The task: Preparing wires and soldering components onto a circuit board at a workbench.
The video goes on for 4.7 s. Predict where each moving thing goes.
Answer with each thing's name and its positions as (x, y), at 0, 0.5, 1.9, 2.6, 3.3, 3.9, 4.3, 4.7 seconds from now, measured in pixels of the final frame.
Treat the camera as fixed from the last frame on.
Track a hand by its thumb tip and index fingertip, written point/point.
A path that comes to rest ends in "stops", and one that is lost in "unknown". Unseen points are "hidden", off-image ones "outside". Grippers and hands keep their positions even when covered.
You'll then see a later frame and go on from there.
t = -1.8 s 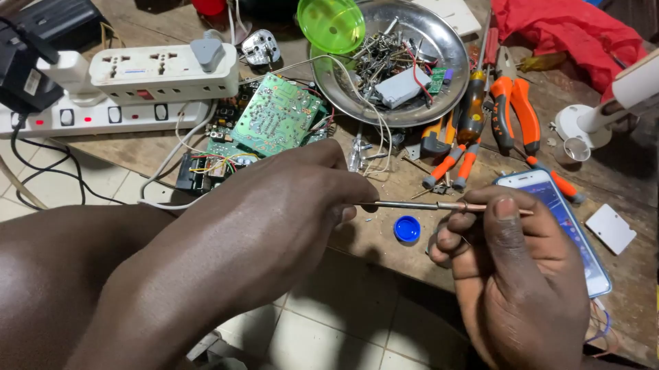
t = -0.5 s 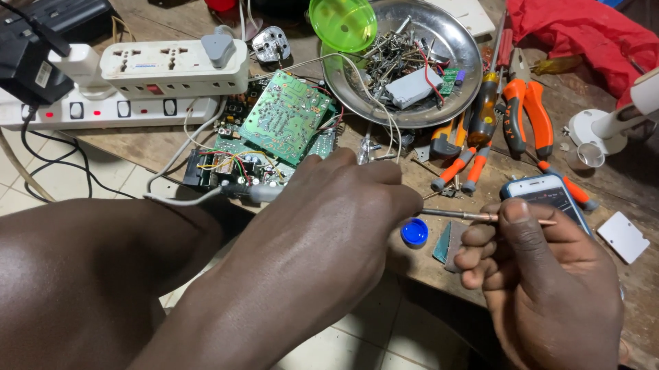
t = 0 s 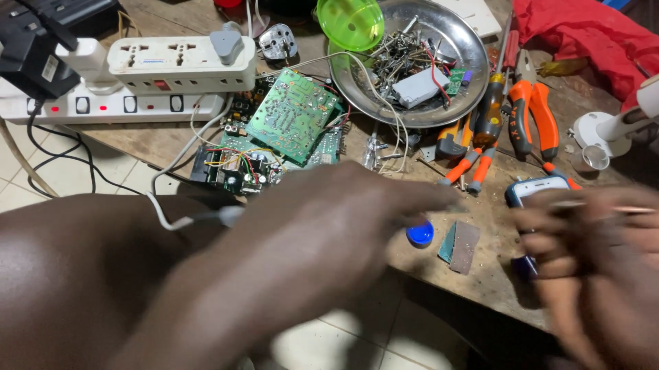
soldering iron with grey translucent handle: (329, 209) (304, 172) (294, 159) (269, 137) stops
copper soldering tip: (602, 209) (501, 221) (495, 222) (499, 219) (470, 220) (444, 205) (486, 226) (492, 214)
left hand: (377, 236)/(455, 200) (373, 151)/(356, 172) (321, 163)/(338, 169) (294, 130)/(311, 136) (500, 242)/(474, 237) (449, 191)/(441, 169) (479, 210)/(457, 209) (486, 209)/(502, 193)
right hand: (597, 203)/(561, 206) (523, 215)/(518, 203) (482, 220)/(481, 225) (481, 236)/(490, 219) (473, 250)/(484, 240) (466, 243)/(464, 227) (493, 231)/(498, 222) (529, 231)/(520, 227)

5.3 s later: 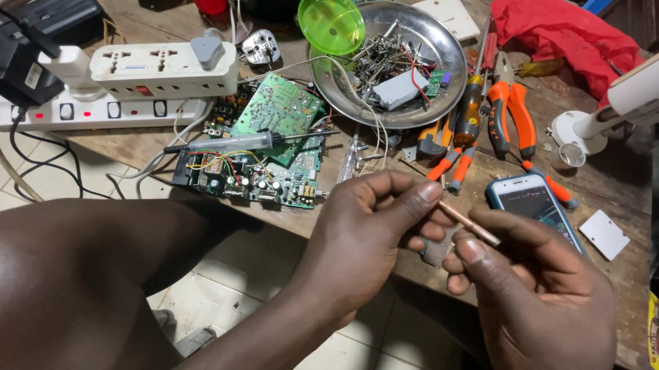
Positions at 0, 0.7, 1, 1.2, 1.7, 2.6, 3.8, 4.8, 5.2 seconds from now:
soldering iron with grey translucent handle: (252, 141) (250, 145) (256, 139) (269, 117) (337, 176) (388, 209) (405, 227) (382, 219) (366, 214)
copper soldering tip: (463, 220) (488, 233) (510, 243) (517, 243) (557, 224) (569, 235) (563, 242) (526, 236) (533, 246)
left hand: (437, 188)/(443, 197) (271, 157)/(264, 141) (266, 144)/(272, 131) (250, 116)/(280, 114) (347, 196)/(384, 179) (361, 222)/(409, 216) (395, 249)/(407, 256) (390, 237)/(413, 246) (386, 255)/(410, 249)
right hand: (462, 246)/(478, 218) (477, 221)/(499, 223) (481, 230)/(507, 232) (488, 229)/(514, 234) (572, 242)/(562, 207) (590, 240)/(571, 231) (579, 237)/(558, 239) (560, 236)/(525, 234) (554, 245)/(527, 243)

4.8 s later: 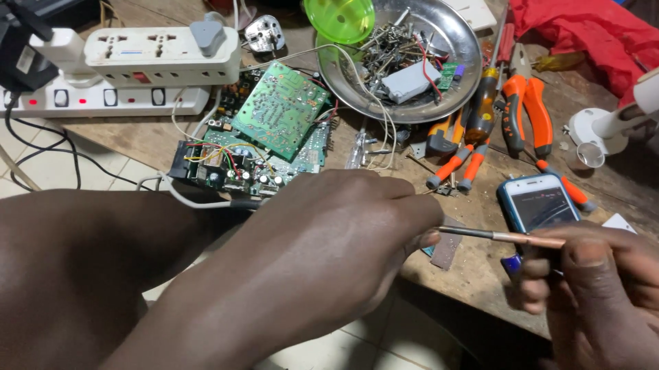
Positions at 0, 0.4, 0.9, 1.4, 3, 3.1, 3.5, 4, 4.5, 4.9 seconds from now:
soldering iron with grey translucent handle: (396, 223) (379, 217) (387, 204) (372, 230) (302, 137) (335, 195) (266, 137) (276, 138) (265, 140) (264, 140)
copper soldering tip: (546, 242) (550, 251) (560, 240) (540, 242) hidden hidden (597, 241) (601, 255) (574, 242) (543, 229)
left hand: (402, 242)/(426, 250) (396, 259)/(423, 254) (404, 229)/(422, 235) (432, 258)/(450, 246) (349, 137)/(319, 169) (380, 181)/(403, 178) (320, 160)/(324, 180) (313, 154)/(341, 149) (298, 147)/(327, 140) (300, 145)/(338, 125)
right hand: (585, 244)/(544, 239) (574, 251)/(543, 248) (587, 250)/(551, 228) (536, 255)/(525, 228) unknown

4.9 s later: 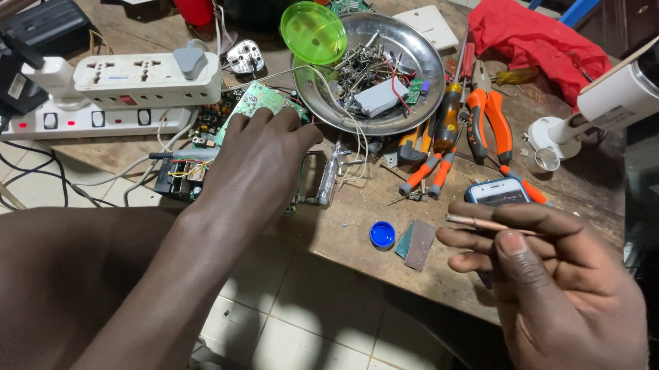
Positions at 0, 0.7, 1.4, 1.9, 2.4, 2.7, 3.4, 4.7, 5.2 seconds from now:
copper soldering tip: (489, 225) (467, 228) (423, 194) (382, 182) (401, 210) (426, 241) (444, 242) (432, 267) (449, 249)
folded brown and teal sandpaper: (415, 245) (415, 245) (415, 245) (418, 242) (469, 238) (469, 264) (500, 284) hidden hidden
left hand: (277, 158)/(312, 138) (454, 239)/(466, 220) (426, 203)/(443, 198) (380, 178)/(395, 140) (402, 199)/(423, 173) (437, 234)/(450, 200) (444, 252)/(464, 225) (438, 255)/(446, 253) (449, 247)/(461, 241)
right hand: (501, 234)/(500, 217) (492, 229)/(498, 224) (447, 250)/(433, 264) (412, 254)/(421, 219) (453, 233)/(456, 224) (483, 238)/(466, 219) (462, 242)/(467, 221) (437, 270)/(444, 271) (452, 259)/(452, 247)

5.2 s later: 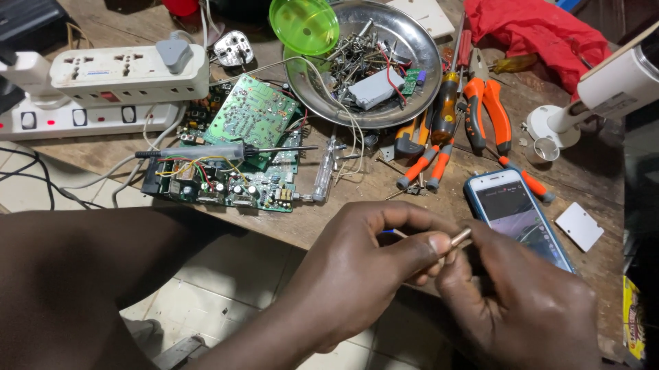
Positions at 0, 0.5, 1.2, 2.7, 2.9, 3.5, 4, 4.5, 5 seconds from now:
copper soldering tip: (449, 246) (455, 249) (456, 252) (455, 247) (459, 245) (465, 250) (453, 248) stops
folded brown and teal sandpaper: hidden hidden hidden (494, 290) (498, 266) (489, 294) hidden hidden hidden
left hand: (449, 244)/(461, 237) (453, 265)/(464, 244) (454, 269)/(462, 245) (457, 256)/(459, 244) (457, 254)/(461, 244) (456, 253)/(463, 235) stops
right hand: (452, 255)/(452, 243) (462, 254)/(457, 233) (464, 261)/(451, 249) (464, 259)/(467, 229) (466, 257)/(481, 216) (459, 261)/(466, 233) (451, 260)/(454, 260) (449, 261)/(454, 261) (442, 263)/(453, 279)

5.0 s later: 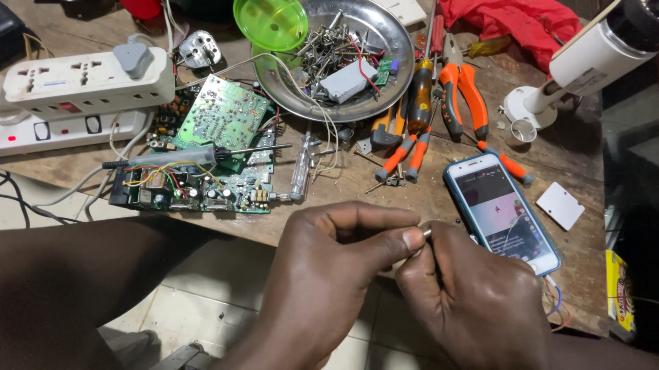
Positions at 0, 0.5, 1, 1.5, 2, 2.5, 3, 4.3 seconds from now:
left hand: (420, 239)/(419, 220) (415, 235)/(416, 219) (416, 231)/(415, 198) (424, 243)/(428, 237) (424, 244)/(426, 241) (431, 249)/(427, 232) (436, 251)/(430, 231) (431, 243)/(434, 234)
right hand: (415, 249)/(427, 264) (407, 249)/(423, 267) (431, 237)/(426, 216) (435, 239)/(433, 232) (425, 246)/(431, 259) (439, 239)/(436, 234) (444, 247)/(433, 235) (439, 246)/(432, 233)

